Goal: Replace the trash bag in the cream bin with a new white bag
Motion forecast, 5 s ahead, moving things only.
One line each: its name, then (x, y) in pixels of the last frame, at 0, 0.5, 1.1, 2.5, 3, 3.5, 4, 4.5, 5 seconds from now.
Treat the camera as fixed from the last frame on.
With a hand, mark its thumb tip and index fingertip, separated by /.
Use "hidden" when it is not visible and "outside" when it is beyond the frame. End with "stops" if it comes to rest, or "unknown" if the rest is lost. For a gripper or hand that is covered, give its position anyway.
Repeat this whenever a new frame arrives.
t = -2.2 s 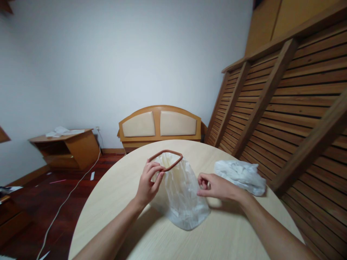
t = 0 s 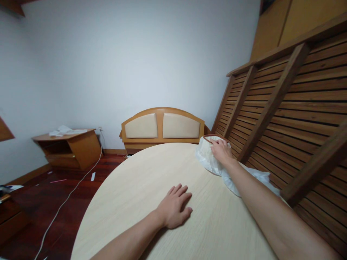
small cream bin: (211, 152) (217, 155) (217, 155) (209, 151) (198, 153) (192, 159) (190, 160) (193, 160) (191, 162)
brown bin rim ring: (215, 140) (219, 141) (219, 141) (212, 139) (200, 141) (195, 147) (193, 148) stops
white plastic trash bag: (210, 156) (217, 159) (217, 159) (208, 155) (197, 158) (191, 165) (189, 165) (191, 165) (191, 170)
left hand: (191, 212)/(193, 196) (194, 196)/(192, 185) (189, 201)/(191, 190) (186, 194)/(187, 184) (189, 192)/(188, 181) (190, 191)/(187, 180) (192, 193)/(187, 180) (194, 194)/(189, 181) (181, 176)/(173, 162)
right hand: (213, 146)/(210, 140) (195, 185)/(194, 176) (193, 197)/(190, 185) (208, 145)/(207, 141) (202, 145)/(200, 145) (197, 154)/(195, 153) (196, 155)/(193, 153) (198, 155)/(195, 153) (199, 156)/(197, 157)

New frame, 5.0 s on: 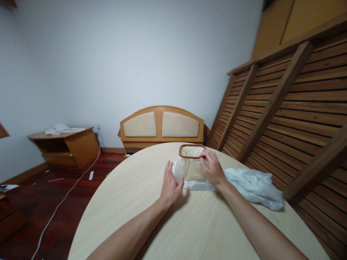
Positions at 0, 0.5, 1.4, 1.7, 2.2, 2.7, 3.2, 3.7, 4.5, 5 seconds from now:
small cream bin: (192, 165) (188, 174) (195, 187) (196, 189) (196, 191) (190, 182) (181, 169) (180, 171) (196, 193) (196, 193)
brown bin rim ring: (192, 152) (187, 160) (192, 172) (193, 173) (194, 172) (215, 163) (182, 242) (190, 252) stops
white plastic trash bag: (192, 173) (190, 183) (196, 200) (197, 202) (197, 203) (193, 189) (182, 175) (182, 175) (181, 155) (182, 159)
left hand: (181, 178)/(173, 163) (185, 173)/(169, 144) (196, 197)/(181, 150) (195, 197)/(180, 151) (194, 194)/(180, 152) (188, 181)/(170, 149) (179, 168)/(160, 147) (175, 162)/(165, 146) (166, 152)/(168, 150) (155, 142)/(158, 142)
right hand: (200, 158)/(198, 158) (189, 170)/(190, 174) (189, 192)/(181, 155) (190, 193)/(182, 155) (190, 189)/(182, 155) (206, 171)/(200, 140) outside/(162, 233) (173, 219)/(176, 206) (201, 161)/(192, 145) (195, 176)/(186, 167)

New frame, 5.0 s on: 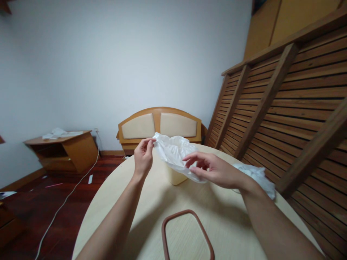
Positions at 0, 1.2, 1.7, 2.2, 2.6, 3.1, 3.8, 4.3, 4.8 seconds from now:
white plastic trash bag: (178, 155) (180, 156) (183, 151) (188, 151) (191, 165) (192, 145) (178, 158) (169, 162) (186, 168)
left hand: (153, 140)/(155, 140) (152, 151)/(157, 142) (155, 154)/(162, 141) (155, 142)/(151, 138) (170, 160)/(168, 159) (145, 144)/(148, 137) (173, 153)/(168, 137) (141, 143)/(139, 140) (185, 175)/(176, 135)
right hand: (190, 168)/(182, 162) (212, 140)/(202, 137) (212, 136)/(209, 132) (220, 149)/(220, 145) (220, 152)/(224, 156) (241, 135)/(234, 131) (199, 164)/(197, 133) (195, 164)/(186, 151) (203, 157)/(190, 154)

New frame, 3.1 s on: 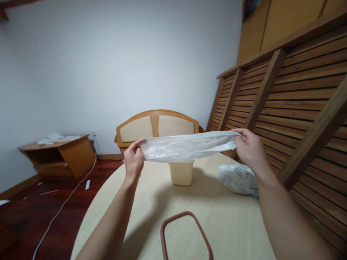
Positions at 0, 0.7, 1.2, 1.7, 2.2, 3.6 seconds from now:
white plastic trash bag: (187, 147) (173, 160) (165, 164) (181, 170) (182, 198) (136, 173)
left hand: (142, 147)/(145, 141) (167, 155)/(163, 140) (138, 146)/(135, 144) (181, 176)/(172, 138) (177, 208)/(179, 184) (137, 171)/(139, 162)
right hand: (234, 136)/(227, 132) (193, 165)/(190, 136) (190, 165)/(181, 153) (198, 158)/(185, 155) (191, 199)/(191, 189) (234, 166)/(235, 163)

